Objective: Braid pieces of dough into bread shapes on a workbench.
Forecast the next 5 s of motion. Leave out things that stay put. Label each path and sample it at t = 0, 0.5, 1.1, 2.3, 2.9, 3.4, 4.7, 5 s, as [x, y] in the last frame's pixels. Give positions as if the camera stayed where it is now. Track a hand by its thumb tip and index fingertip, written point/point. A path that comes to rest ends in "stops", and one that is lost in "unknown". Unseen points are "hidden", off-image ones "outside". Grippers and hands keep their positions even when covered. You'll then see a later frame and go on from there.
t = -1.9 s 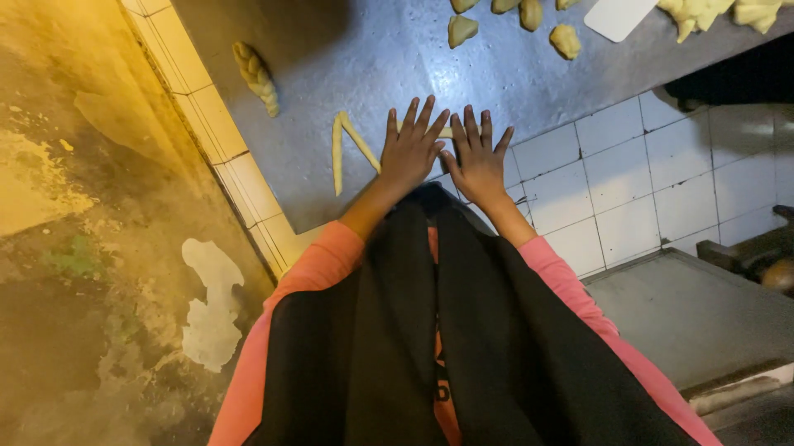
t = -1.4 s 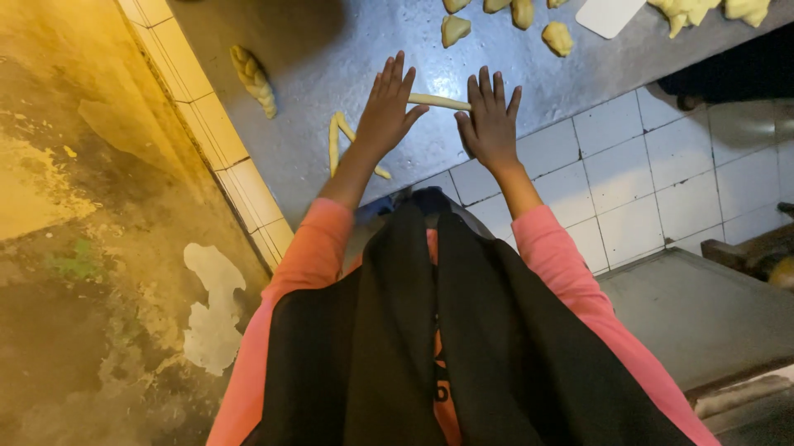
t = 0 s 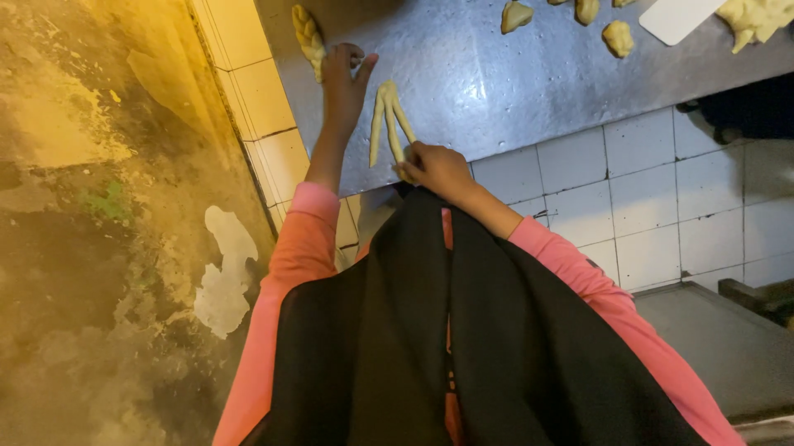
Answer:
dough strand: [392, 131] [395, 141] [398, 119] [401, 124] [408, 126] [405, 122] [413, 137] [412, 138]
dough strand: [375, 128] [363, 122] [370, 106] hidden hidden hidden hidden hidden
dough strand: [404, 120] [412, 117] [384, 125] hidden hidden hidden hidden hidden
left hand: [379, 57]/[361, 57] [362, 133]/[354, 129] [373, 108]/[371, 99] [379, 124]/[374, 120] [430, 182]/[425, 155] [386, 160]/[383, 142] [417, 184]/[410, 173] [405, 174]/[401, 163]
right hand: [400, 166]/[414, 163] [429, 114]/[423, 119] [387, 151]/[403, 137] [388, 169]/[392, 146] [430, 132]/[428, 131] [404, 166]/[403, 144] [418, 166]/[424, 164] [418, 176]/[421, 170]

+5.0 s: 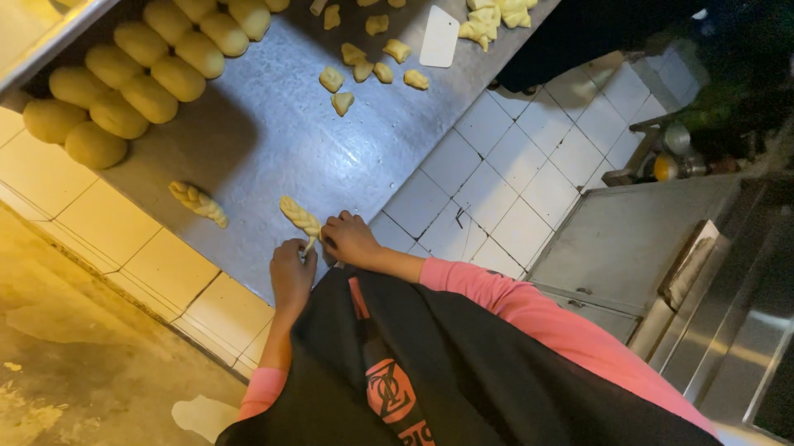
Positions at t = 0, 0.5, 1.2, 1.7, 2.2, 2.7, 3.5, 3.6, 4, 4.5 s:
dough strand: [301, 219] [297, 214] [294, 205] [294, 200] [290, 196] [294, 194] [307, 208] [307, 209] [276, 201] [222, 162]
left hand: [313, 251]/[305, 245] [322, 233]/[317, 232] [341, 242]/[332, 225] [324, 226]/[314, 213] [325, 224]/[321, 220] [325, 245]/[321, 225] [287, 181]/[295, 165] [292, 184]/[294, 179] [266, 172]/[265, 168] [288, 272]/[286, 300]
right hand: [326, 246]/[326, 240] [335, 251]/[324, 236] [332, 201]/[333, 205] [331, 225]/[334, 216] [339, 240]/[328, 222] [331, 223]/[334, 220] [336, 226]/[342, 218] [330, 232]/[342, 213] [312, 219]/[316, 206] [306, 282]/[294, 280]

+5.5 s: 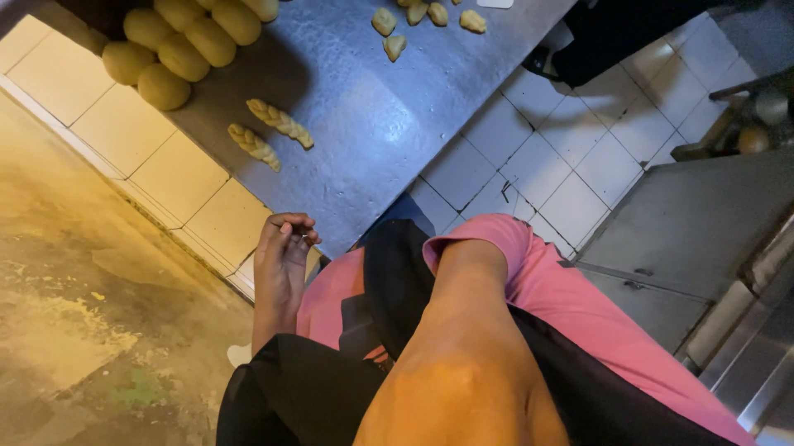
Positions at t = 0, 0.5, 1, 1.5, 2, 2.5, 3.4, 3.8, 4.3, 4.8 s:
dough piece: [395, 47] [395, 47] [395, 47] [395, 47] [408, 44] [401, 102] [381, 139] [378, 129] [382, 135] [378, 115]
left hand: [287, 225]/[297, 222] [299, 220]/[310, 216] [313, 218]/[324, 215] [346, 197]/[357, 193] [401, 67]/[397, 46] [395, 123]/[397, 105] [368, 225]/[366, 208] [399, 154]/[392, 139] [399, 152]/[360, 133] [368, 106]/[331, 92]
right hand: outside [393, 223]/[388, 229] [416, 219]/[410, 226] [640, 332]/[594, 343] [550, 112]/[532, 101] [462, 115]/[461, 114] [377, 174]/[359, 130] [368, 155]/[345, 119] [404, 180]/[380, 131] [374, 108]/[368, 71]

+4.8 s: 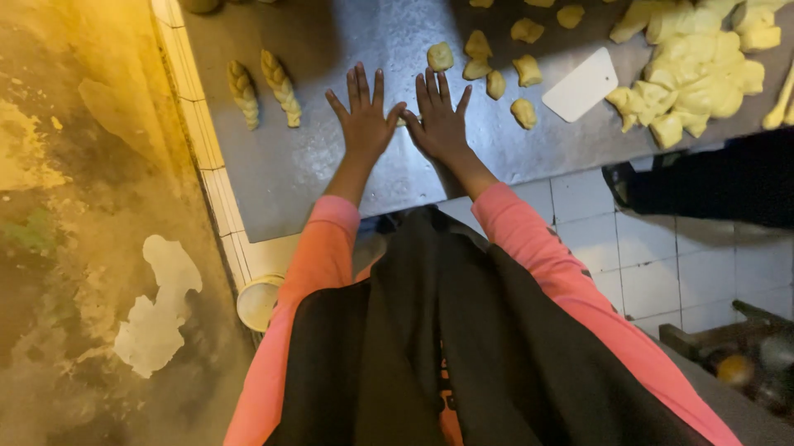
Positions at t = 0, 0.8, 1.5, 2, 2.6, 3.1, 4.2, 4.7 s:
dough piece: [402, 121] [399, 150] [362, 138] [356, 182] [357, 180] [378, 182] stops
dough piece: [439, 56] [439, 56] [439, 56] [455, 182] [443, 121] [451, 177] [480, 182] [464, 168]
left hand: [402, 106]/[377, 71] [367, 167]/[365, 160] [356, 192]/[352, 180] [389, 181]/[373, 145] [396, 174]/[371, 137] [485, 203]/[489, 163] [456, 216]/[460, 179] [450, 183]/[439, 143]
right hand: [404, 112]/[421, 74] [433, 136]/[431, 133] [394, 67]/[386, 43] [439, 197]/[433, 182] [395, 103]/[423, 60] [436, 226]/[442, 184] [477, 217]/[492, 179] [470, 176]/[486, 143]

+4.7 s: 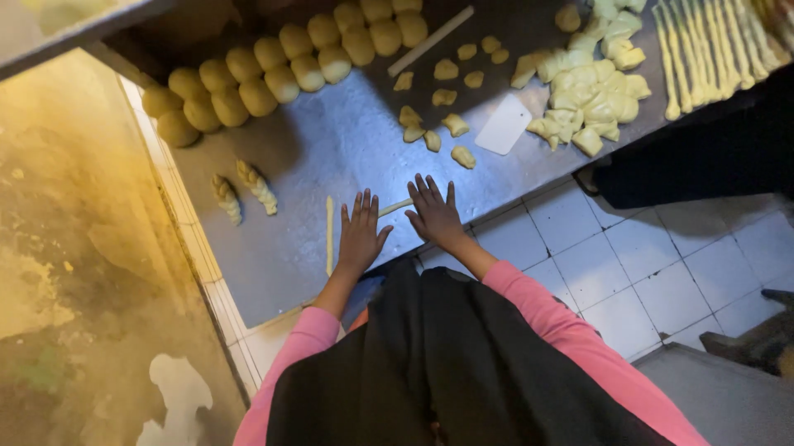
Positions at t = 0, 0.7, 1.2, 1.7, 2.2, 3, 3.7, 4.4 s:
dough piece: [395, 207] [345, 221] [349, 230] stops
dough piece: [463, 157] [463, 157] [463, 157] [440, 200] [414, 194] [427, 213] [430, 212] [423, 216]
left hand: [392, 224]/[372, 193] [328, 198]/[331, 195] [329, 197]/[322, 198] [348, 225]/[327, 200] [395, 271]/[395, 239] [442, 200]/[435, 168] [431, 194]/[419, 165] [398, 224]/[398, 220]
right hand: [406, 213]/[411, 183] [376, 237]/[378, 232] [382, 223]/[383, 210] [446, 205]/[440, 202] [377, 194]/[379, 160] [409, 239]/[426, 189] [438, 197]/[463, 169] [447, 209]/[448, 208]

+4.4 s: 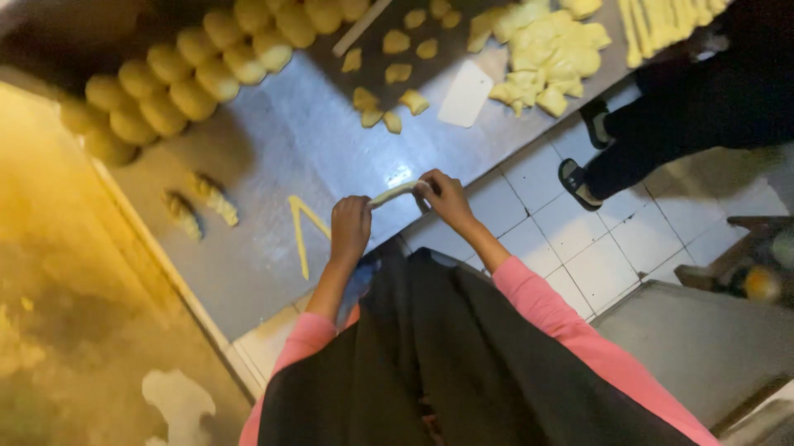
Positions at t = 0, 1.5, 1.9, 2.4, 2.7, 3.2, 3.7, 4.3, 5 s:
dough piece: [300, 239] [300, 219] [275, 205] [265, 185] [301, 204] [302, 208] [306, 209] [318, 209] [316, 209]
dough piece: [315, 219] [315, 219] [321, 198] [286, 218] hidden hidden hidden hidden hidden
dough piece: [395, 193] [330, 219] [326, 223] [320, 205] [340, 206] hidden hidden hidden hidden
left hand: [368, 206]/[367, 202] [318, 244]/[299, 237] [265, 209]/[262, 212] [255, 179]/[249, 179] [299, 218]/[290, 212] [354, 230]/[355, 215] [278, 229]/[272, 226] [352, 226]/[349, 213] [315, 246]/[297, 234]
right hand: [419, 184]/[420, 183] [308, 178]/[325, 170] [344, 188]/[348, 193] [286, 229]/[296, 225] [340, 217]/[348, 213] [323, 189]/[320, 192] [310, 236]/[313, 230] [347, 210]/[346, 193] [333, 226]/[332, 221]

